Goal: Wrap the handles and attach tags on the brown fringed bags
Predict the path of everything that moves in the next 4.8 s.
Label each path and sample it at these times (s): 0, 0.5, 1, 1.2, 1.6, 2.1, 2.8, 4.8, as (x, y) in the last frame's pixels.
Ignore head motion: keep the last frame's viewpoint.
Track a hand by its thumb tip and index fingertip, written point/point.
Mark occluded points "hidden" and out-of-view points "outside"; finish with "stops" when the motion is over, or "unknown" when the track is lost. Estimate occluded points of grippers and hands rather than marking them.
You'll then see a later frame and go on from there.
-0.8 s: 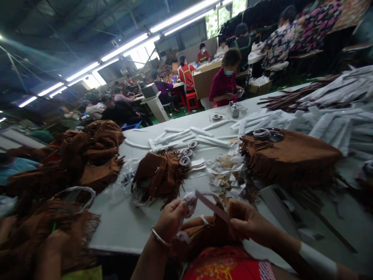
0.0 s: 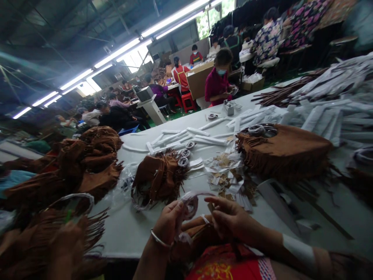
brown fringed bag: (201, 237) (201, 236) (196, 240) (193, 245) (201, 246) (201, 248) (190, 244) (237, 233)
coiled white-wrapped strap: (189, 205) (190, 205) (188, 209) (190, 211) (197, 225) hidden hidden hidden
left hand: (185, 202)/(189, 207) (187, 202)/(188, 195) (186, 209)/(189, 212) (189, 211)/(192, 216) (195, 223)/(199, 227) (204, 232)/(207, 232) (208, 238)/(213, 248) (221, 217)/(221, 211)
right hand: (214, 216)/(204, 216) (200, 217)/(205, 222) (192, 225)/(187, 216) (198, 235)/(193, 230) (195, 214)/(196, 220) (197, 223)/(197, 221) (207, 246)/(201, 238) (298, 224)/(303, 231)

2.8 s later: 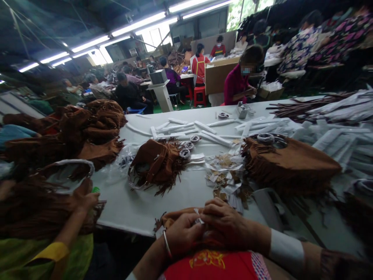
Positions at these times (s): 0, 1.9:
brown fringed bag: (189, 227) (235, 227)
left hand: (208, 225)/(210, 236) (223, 210)/(222, 205)
right hand: (205, 233)/(200, 224) (289, 233)/(291, 240)

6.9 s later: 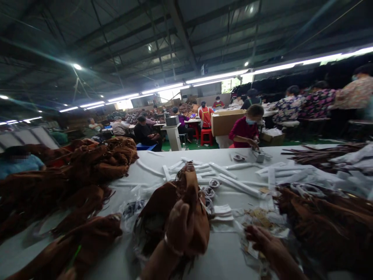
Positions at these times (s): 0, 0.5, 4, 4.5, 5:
brown fringed bag: (191, 214) outside hidden outside outside
left hand: (189, 216)/(189, 215) outside unknown
right hand: (254, 230)/(246, 230) (247, 251)/(248, 257) unknown

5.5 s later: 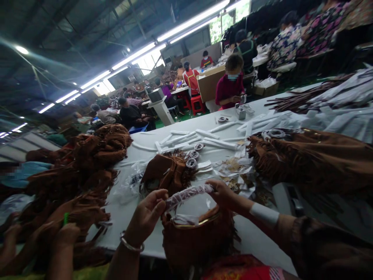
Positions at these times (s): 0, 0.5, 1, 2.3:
brown fringed bag: (198, 241) (207, 236) (203, 232) (209, 228)
left hand: (166, 202)/(167, 193) (175, 199)/(176, 201) (169, 192)/(168, 194) (185, 211)/(184, 213)
right hand: (207, 192)/(205, 195) (212, 189)/(216, 194) (214, 187)/(217, 190) (227, 192)/(226, 193)

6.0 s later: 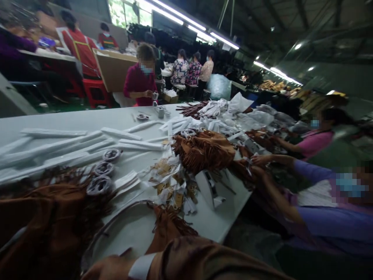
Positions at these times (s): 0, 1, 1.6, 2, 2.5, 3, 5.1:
brown fringed bag: (169, 233) outside outside outside outside outside outside
coiled white-wrapped strap: (100, 187) (100, 187) (100, 187) (100, 187) (100, 187) (100, 187) outside

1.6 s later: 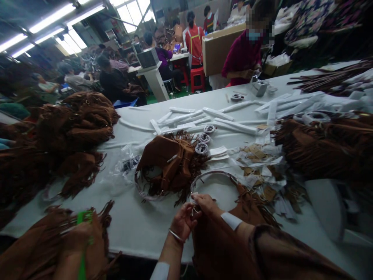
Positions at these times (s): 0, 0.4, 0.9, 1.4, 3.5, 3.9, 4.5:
brown fringed bag: (224, 241) (222, 240) (222, 236) (233, 237) (256, 250) outside outside
coiled white-wrapped strap: (202, 149) (202, 149) (202, 149) (202, 149) (236, 207) (258, 216) (262, 228)
small white paper piece: (193, 204) (191, 201) (196, 213) hidden hidden hidden hidden
left hand: (188, 205)/(190, 205) (190, 202)/(193, 202) (195, 211)/(197, 222) (195, 219)/(190, 205) (241, 252)/(226, 245) outside/(329, 277) outside

